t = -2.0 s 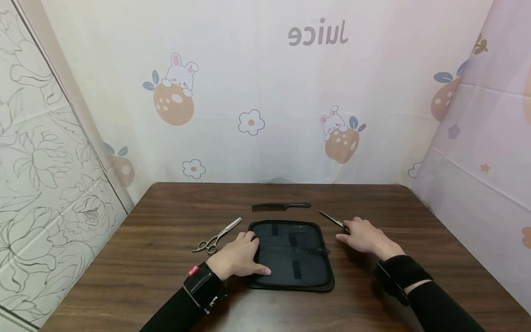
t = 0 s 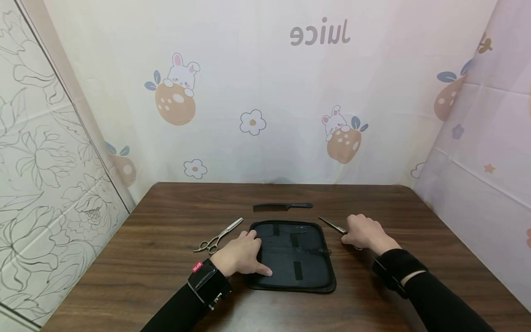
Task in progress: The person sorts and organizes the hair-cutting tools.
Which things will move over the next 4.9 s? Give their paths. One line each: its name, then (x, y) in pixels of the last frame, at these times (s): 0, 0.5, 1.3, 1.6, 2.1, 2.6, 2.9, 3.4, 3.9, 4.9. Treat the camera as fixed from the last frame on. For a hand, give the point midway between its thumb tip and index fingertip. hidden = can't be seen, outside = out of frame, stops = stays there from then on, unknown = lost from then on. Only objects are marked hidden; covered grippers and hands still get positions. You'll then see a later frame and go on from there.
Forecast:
silver hair-cutting scissors: (344, 231) (339, 230) (329, 230) (324, 228) (319, 227) (315, 225) (312, 225) (308, 226) (303, 225) (295, 225)
left hand: (273, 260) (273, 260) (272, 260) (273, 259) (271, 260) (271, 259) (272, 260) (271, 258) (276, 250) (289, 227)
right hand: (358, 239) (353, 240) (341, 239) (337, 237) (333, 235) (329, 234) (327, 234) (323, 235) (319, 235) (310, 234)

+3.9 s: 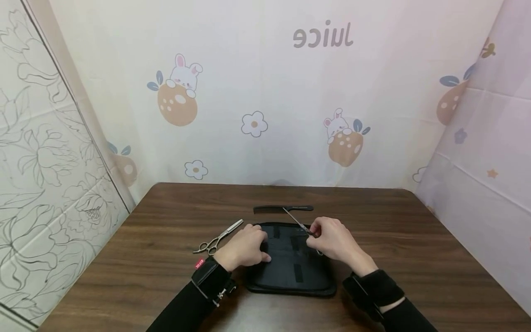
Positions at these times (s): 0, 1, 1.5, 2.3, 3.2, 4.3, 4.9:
silver hair-cutting scissors: (304, 228) (296, 227) (289, 228) (288, 229) (284, 226) (281, 227) (271, 222)
left hand: (276, 252) (289, 230) (293, 226) (295, 225) (292, 221) (290, 221) (281, 215)
right hand: (320, 238) (311, 237) (304, 239) (302, 240) (295, 239) (320, 252) (325, 269)

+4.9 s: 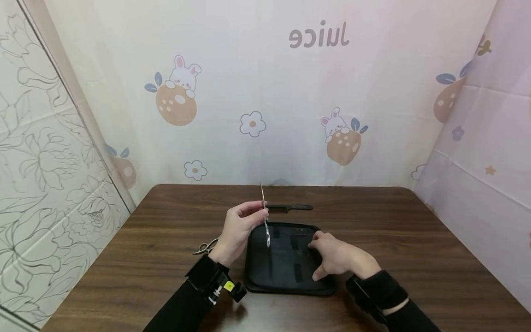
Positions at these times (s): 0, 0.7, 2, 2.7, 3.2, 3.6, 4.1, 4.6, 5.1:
silver hair-cutting scissors: (265, 216) (262, 215) (257, 216) (253, 218) (252, 220) (252, 224) (250, 226) stops
left hand: (275, 209) (273, 210) (269, 216) (267, 220) (267, 223) (267, 226) (265, 229) (265, 231) (262, 233)

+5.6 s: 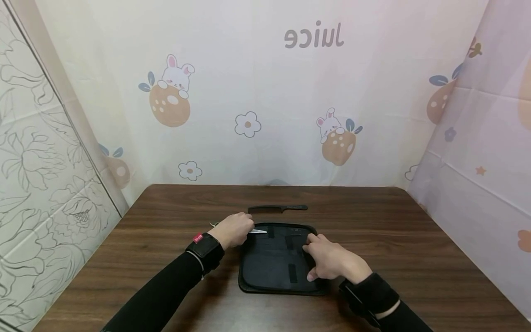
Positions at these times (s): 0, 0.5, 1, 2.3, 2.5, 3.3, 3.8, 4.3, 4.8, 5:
silver hair-cutting scissors: (241, 230) (242, 230) (245, 230) (254, 230) (254, 230) (258, 231) stops
left hand: (255, 235) (257, 234) (259, 235) (267, 236) (268, 236) (271, 236) (267, 235) stops

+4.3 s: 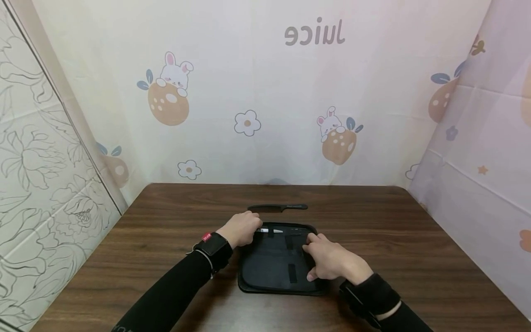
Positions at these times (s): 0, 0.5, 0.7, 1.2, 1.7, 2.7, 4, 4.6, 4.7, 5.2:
left hand: (263, 233) (264, 233) (266, 234) (271, 237) (271, 234) (274, 234) (267, 235) stops

